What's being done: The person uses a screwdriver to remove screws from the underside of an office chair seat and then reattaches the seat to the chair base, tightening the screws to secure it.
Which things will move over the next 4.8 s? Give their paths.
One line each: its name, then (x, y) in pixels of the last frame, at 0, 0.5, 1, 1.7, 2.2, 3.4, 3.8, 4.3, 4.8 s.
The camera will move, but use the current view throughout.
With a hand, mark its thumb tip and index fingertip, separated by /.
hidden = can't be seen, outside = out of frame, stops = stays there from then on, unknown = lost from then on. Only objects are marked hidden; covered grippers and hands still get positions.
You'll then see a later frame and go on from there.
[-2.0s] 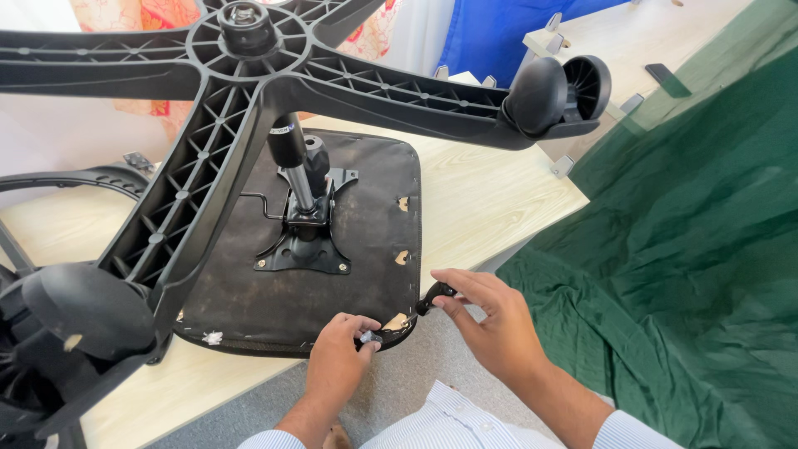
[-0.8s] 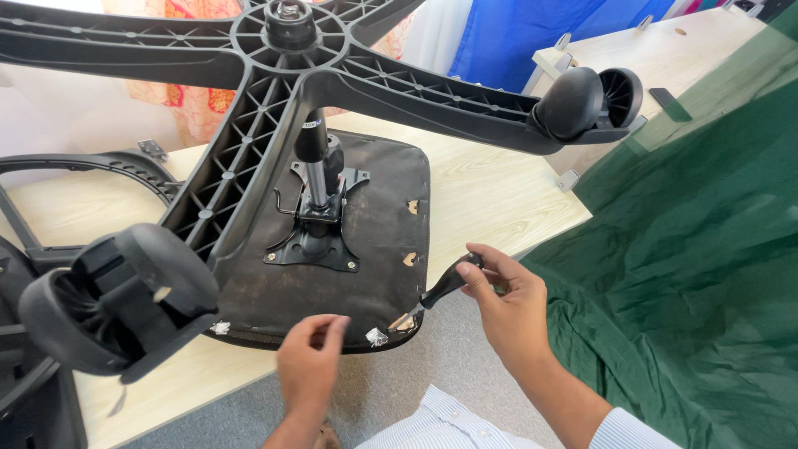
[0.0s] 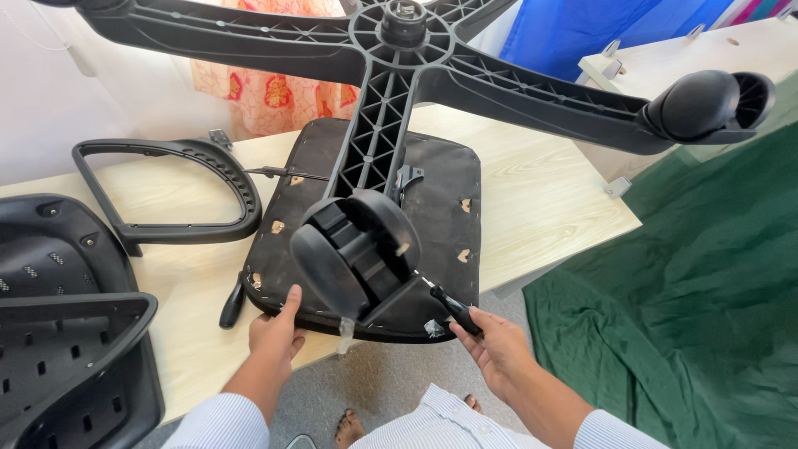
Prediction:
black-handled screwdriver: (445, 301) (464, 328) (384, 267) (369, 295) (346, 293) (275, 230) (285, 231) (299, 239) (352, 240)
left hand: (298, 291)/(294, 312) (307, 309)/(301, 325) (318, 323)/(313, 337) (295, 324)/(243, 307) (294, 333)/(263, 293) (246, 251)/(256, 235) (250, 245)/(250, 246) (247, 239)/(243, 239) (301, 272)/(301, 271)
right hand: (475, 310)/(464, 316) (472, 313)/(459, 315) (453, 315)/(451, 312) (404, 303)/(397, 303) (370, 301)/(375, 290) (263, 237)/(273, 209) (280, 236)/(290, 209) (300, 238)/(306, 212) (350, 235)/(358, 211)

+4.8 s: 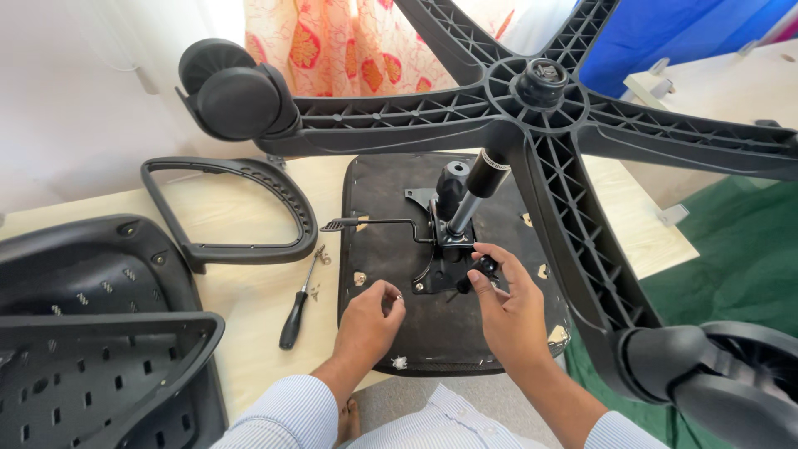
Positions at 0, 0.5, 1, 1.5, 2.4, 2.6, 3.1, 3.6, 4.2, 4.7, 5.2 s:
black-handled screwdriver: (473, 277) (488, 292) (513, 288) (538, 283) (615, 256) (621, 257) (630, 252) (622, 244) (625, 240) (615, 240) (618, 239)
small metal screw: (399, 297) (431, 312) (444, 319) (477, 309) (534, 291) (543, 281) (545, 269) (543, 268) (547, 268) stops
left hand: (400, 302)/(396, 299) (432, 316)/(426, 314) (448, 321)/(442, 320) (457, 324)/(449, 319) (538, 296)/(529, 294) (546, 283)/(536, 282) (544, 272)/(538, 269) (541, 271)/(534, 267) (547, 270)/(541, 268) stops
right hand: (472, 273)/(476, 247) (482, 303)/(480, 275) (531, 325)/(533, 298) (522, 313)/(514, 285) (621, 262)/(615, 241) (632, 262)/(624, 242) (640, 256)/(631, 238) (633, 248)/(625, 226) (635, 243)/(629, 219) (621, 245)/(614, 219) (617, 247)/(607, 218)

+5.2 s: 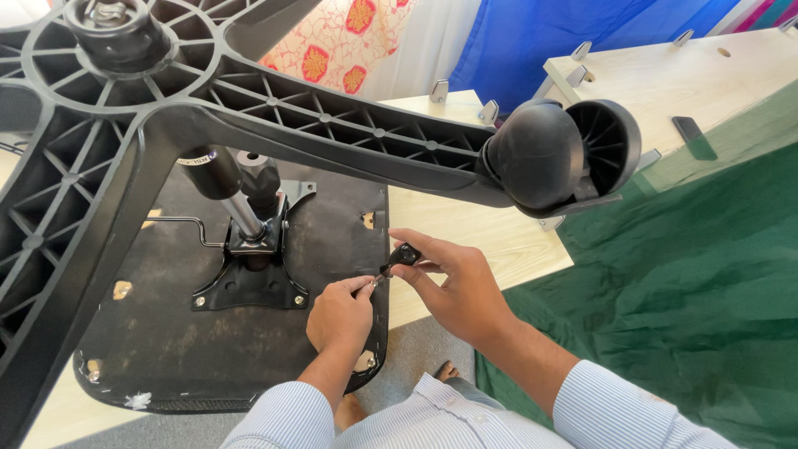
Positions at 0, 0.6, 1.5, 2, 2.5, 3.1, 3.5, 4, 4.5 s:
left hand: (368, 286)/(371, 281) (369, 285)/(372, 279) (369, 288)/(371, 276) (375, 299)/(373, 274) (374, 301)/(372, 275) (374, 303)/(372, 276) stops
right hand: (395, 271)/(390, 231) (392, 272)/(387, 230) (387, 263)/(374, 224) (379, 266)/(368, 237) (380, 265)/(373, 223) (378, 270)/(367, 239) (379, 275)/(370, 241) (385, 262)/(372, 222) (382, 261)/(368, 235)

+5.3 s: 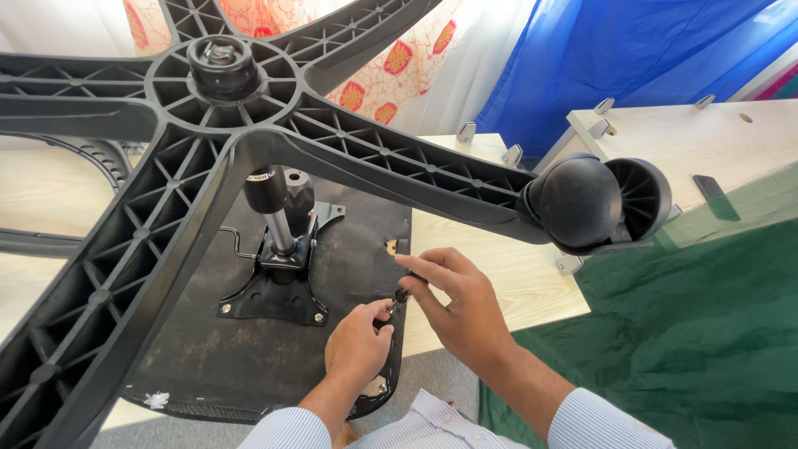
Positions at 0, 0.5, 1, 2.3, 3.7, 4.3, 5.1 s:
black-handled screwdriver: (407, 289) (408, 285) (401, 287) (407, 273) (401, 276) (401, 282) (403, 283)
left hand: (388, 329)/(388, 303) (388, 330)/(387, 303) (404, 326)/(387, 306) (419, 294)/(410, 255) (418, 282)/(409, 263) (419, 288)/(408, 250) (420, 293)/(415, 261)
right hand: (404, 284)/(400, 258) (404, 286)/(402, 251) (389, 294)/(384, 261) (398, 280)/(405, 254) (408, 277)/(400, 247) (403, 284)/(394, 253) (397, 288)/(408, 266)

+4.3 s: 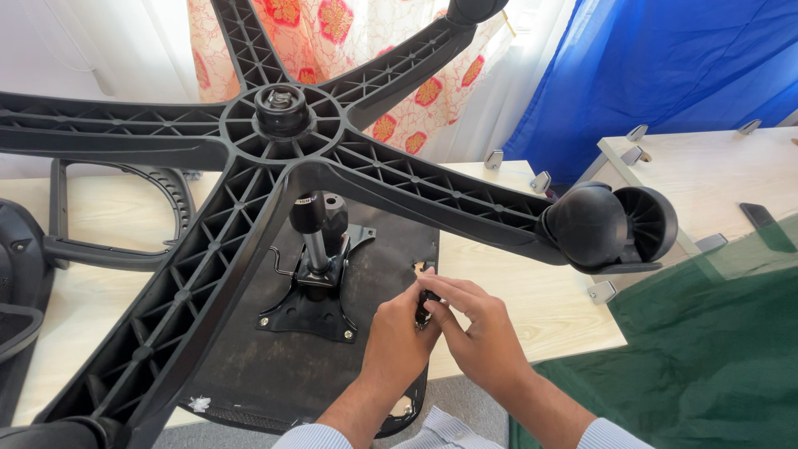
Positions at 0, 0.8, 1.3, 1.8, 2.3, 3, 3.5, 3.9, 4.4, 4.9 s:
black-handled screwdriver: (426, 303) (429, 304) (433, 303) (431, 299) (432, 297) (426, 296) (422, 303) (421, 301) (414, 292) (414, 289)
left hand: (444, 309)/(434, 272) (445, 314)/(440, 283) (444, 316)/(436, 291) (445, 316)/(438, 282) (443, 311)/(437, 276) (438, 303)/(432, 282) (431, 308)/(430, 288) (432, 316)/(425, 281) (422, 308)/(422, 273) (422, 304)/(421, 286)
right hand: (428, 305)/(420, 274) (423, 309)/(433, 288) (425, 308)/(427, 285) (425, 309)/(434, 283) (430, 306)/(435, 281) (421, 305)/(429, 280) (413, 310)/(429, 288) (416, 308)/(425, 285) (417, 302)/(420, 275) (414, 300)/(418, 269)

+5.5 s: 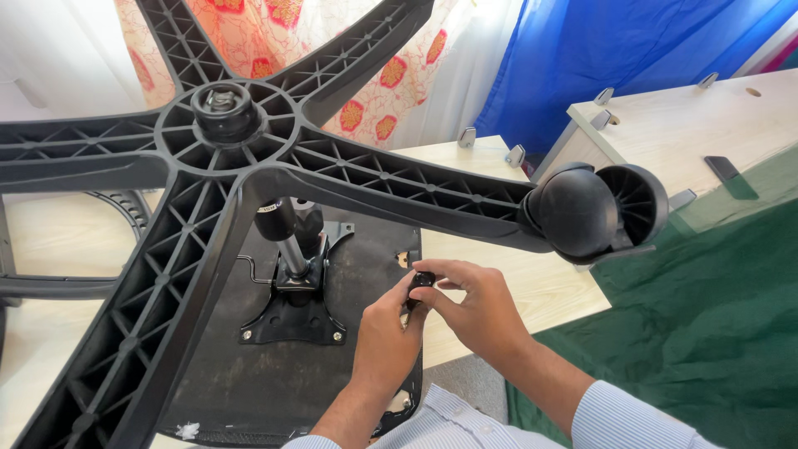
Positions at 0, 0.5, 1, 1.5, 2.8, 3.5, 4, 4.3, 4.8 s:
black-handled screwdriver: (419, 286) (415, 291) (416, 288) (414, 287) (423, 303) stops
left hand: (427, 303)/(423, 269) (423, 302)/(424, 281) (423, 303)/(420, 281) (420, 300)/(414, 281) (379, 351)/(377, 348) stops

